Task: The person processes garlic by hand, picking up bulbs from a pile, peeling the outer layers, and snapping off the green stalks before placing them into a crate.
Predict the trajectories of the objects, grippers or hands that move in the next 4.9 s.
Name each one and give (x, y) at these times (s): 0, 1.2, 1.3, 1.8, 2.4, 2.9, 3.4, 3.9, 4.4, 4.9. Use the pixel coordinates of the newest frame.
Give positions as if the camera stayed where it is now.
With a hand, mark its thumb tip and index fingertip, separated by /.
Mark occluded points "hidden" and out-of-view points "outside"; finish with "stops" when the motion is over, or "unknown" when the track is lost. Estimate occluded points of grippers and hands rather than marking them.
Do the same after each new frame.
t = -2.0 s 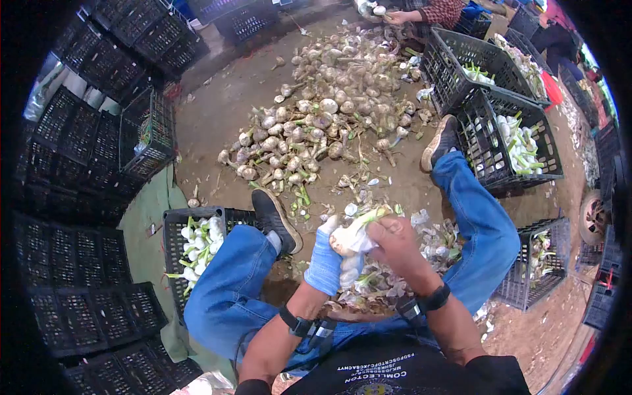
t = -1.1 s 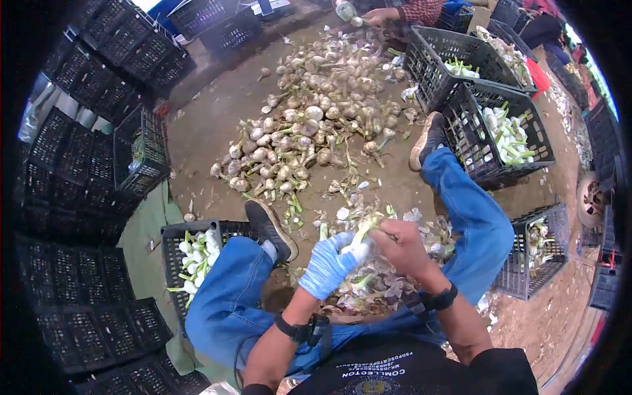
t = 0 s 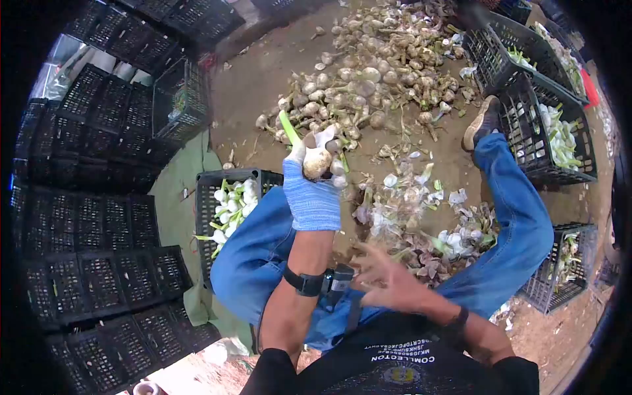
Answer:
garlic bulb with slim green stalk: (314, 160) (335, 180) (335, 178) (337, 183) (350, 184) (393, 196) (389, 202) (396, 202) (389, 198) (386, 197)
left hand: (294, 143)/(314, 137) (345, 173)/(340, 169) (339, 173)/(341, 172) (342, 177)/(338, 175) (344, 173)/(358, 174) (403, 198)/(399, 166) (388, 187)/(397, 171) (393, 193)/(397, 179) (392, 197)/(385, 174) (377, 188)/(390, 189)
right hand: (361, 290)/(362, 259) (346, 278)/(344, 277) (350, 278)/(348, 277) (355, 276)/(351, 274) (369, 260)/(368, 261) (406, 203)/(403, 192) (420, 189)/(424, 199) (407, 208)/(403, 206) (404, 203)/(401, 207) (419, 202)/(419, 204)

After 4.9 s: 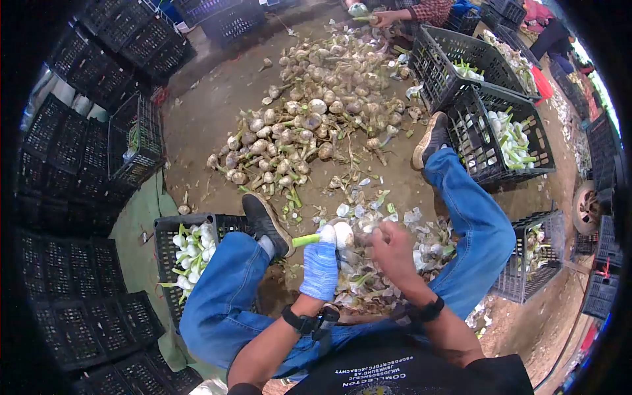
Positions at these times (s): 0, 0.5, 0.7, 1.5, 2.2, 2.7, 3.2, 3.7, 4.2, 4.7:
garlic bulb with slim green stalk: (339, 235) (343, 235) (343, 235) (348, 239) (352, 244) (354, 249) (355, 247) (353, 248) (353, 249) (361, 244)
left hand: (329, 228)/(342, 225) (344, 234)/(339, 223) (342, 235)/(336, 223) (352, 244)/(349, 218) (354, 250)/(354, 223) (356, 251)/(359, 227) (350, 240)/(354, 234) (352, 242)/(354, 230) (351, 244)/(349, 220) (356, 246)/(357, 227)
right hand: (372, 233)/(373, 235) (360, 239)/(356, 240) (359, 239)/(355, 242) (365, 244)/(364, 234) (366, 246)/(364, 238) (365, 250)/(367, 245) (375, 246)/(377, 240) (368, 249)/(373, 244) (368, 242)/(366, 244) (380, 243)/(384, 231)

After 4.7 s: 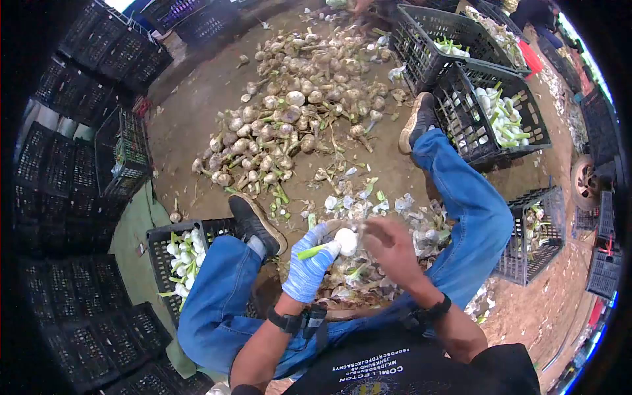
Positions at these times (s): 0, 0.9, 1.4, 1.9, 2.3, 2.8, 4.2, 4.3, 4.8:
large garlic bulb with green stalk: hidden hidden hidden (282, 118) (304, 212) (343, 228) (332, 227) (334, 231) (338, 238)
left hand: (338, 244)/(339, 224) (183, 256)/(188, 226) (244, 217)/(260, 210) (250, 214)/(264, 207) (288, 211)/(303, 197) (353, 247)/(328, 210) (330, 227)/(335, 210) (331, 230)/(328, 210) (325, 230)/(326, 209)
right hand: (364, 239)/(367, 225) (334, 231)/(335, 223) (283, 168)/(274, 159) (279, 115)/(288, 111) (317, 197)/(316, 199) (367, 216)/(367, 229) (351, 214)/(354, 228) (351, 215)/(353, 229) (355, 220)/(350, 225)

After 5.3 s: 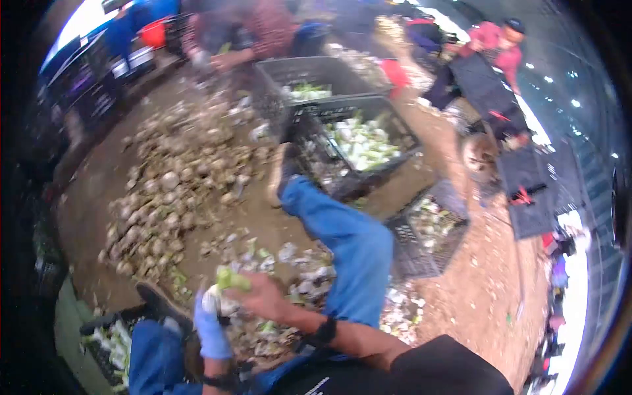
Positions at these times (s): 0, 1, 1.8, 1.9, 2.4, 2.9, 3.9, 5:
large garlic bulb with green stalk: (221, 298) (236, 301) (235, 302) (230, 304) (227, 305) (230, 306) stops
left hand: (207, 295)/(209, 283) (214, 292)/(224, 279) (212, 291)/(223, 276) (210, 294)/(221, 277) (222, 301)/(219, 285) (224, 313)/(220, 282) (232, 311)/(220, 285) (235, 316)/(223, 287)
right hand: (227, 293)/(227, 285) (264, 285)/(272, 275) (251, 302)/(246, 286) (249, 307)/(244, 291) (247, 311)/(242, 304) (258, 281)/(253, 277) (247, 298)/(249, 296) (248, 304)/(250, 298)

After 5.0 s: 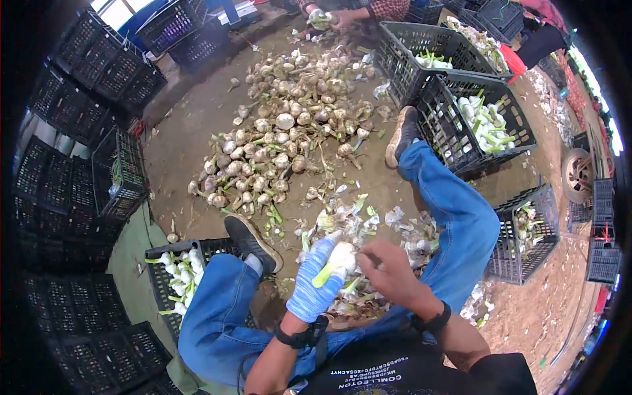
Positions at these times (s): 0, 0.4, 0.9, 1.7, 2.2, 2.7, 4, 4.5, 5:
large garlic bulb with green stalk: (342, 260) (343, 261) (345, 266) (367, 229) hidden hidden hidden hidden hidden
broad garlic bulb with green stalk: (284, 121) (284, 121) (284, 121) (284, 121) (284, 121) (281, 117) (343, 253) (338, 249) (339, 256)
left hand: (342, 269)/(337, 237) (347, 269)/(331, 231) (348, 277)/(340, 240) (338, 253)/(340, 249) (327, 246)/(335, 241) (309, 236)/(316, 237) (354, 270)/(331, 240) (350, 266)/(326, 237) (351, 263)/(319, 225)
right hand: (361, 259)/(364, 254) (365, 248)/(363, 239) (365, 247)/(370, 245) (364, 235)/(367, 215) (364, 152)/(367, 145) (283, 124)/(273, 116) (350, 243)/(350, 242) (341, 245)/(345, 246) (345, 239)/(339, 242)

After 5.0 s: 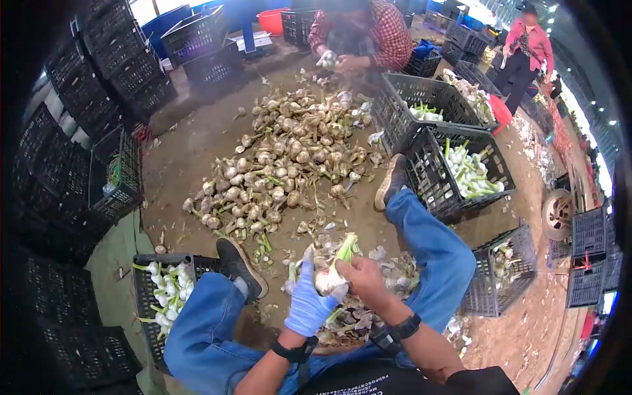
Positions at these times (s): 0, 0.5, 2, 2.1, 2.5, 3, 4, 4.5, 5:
broad garlic bulb with green stalk: (331, 279) (326, 284) (313, 274) (312, 275) (323, 280) (325, 288) (453, 168) hidden hidden
left hand: (343, 284)/(316, 251) (328, 277)/(312, 255) (309, 271)/(307, 258) (310, 273)/(306, 258) (316, 284)/(311, 258) (312, 277)/(320, 271) (335, 284)/(333, 269) (305, 257)/(309, 257) (306, 261)/(309, 259)
right hand: (338, 264)/(332, 268) (337, 264)/(331, 264) (329, 281)/(329, 272) (329, 283)/(327, 273) (348, 260)/(347, 260) (352, 262)/(354, 261) (461, 177)/(444, 174) (330, 139)/(338, 125) (336, 151)/(337, 136)

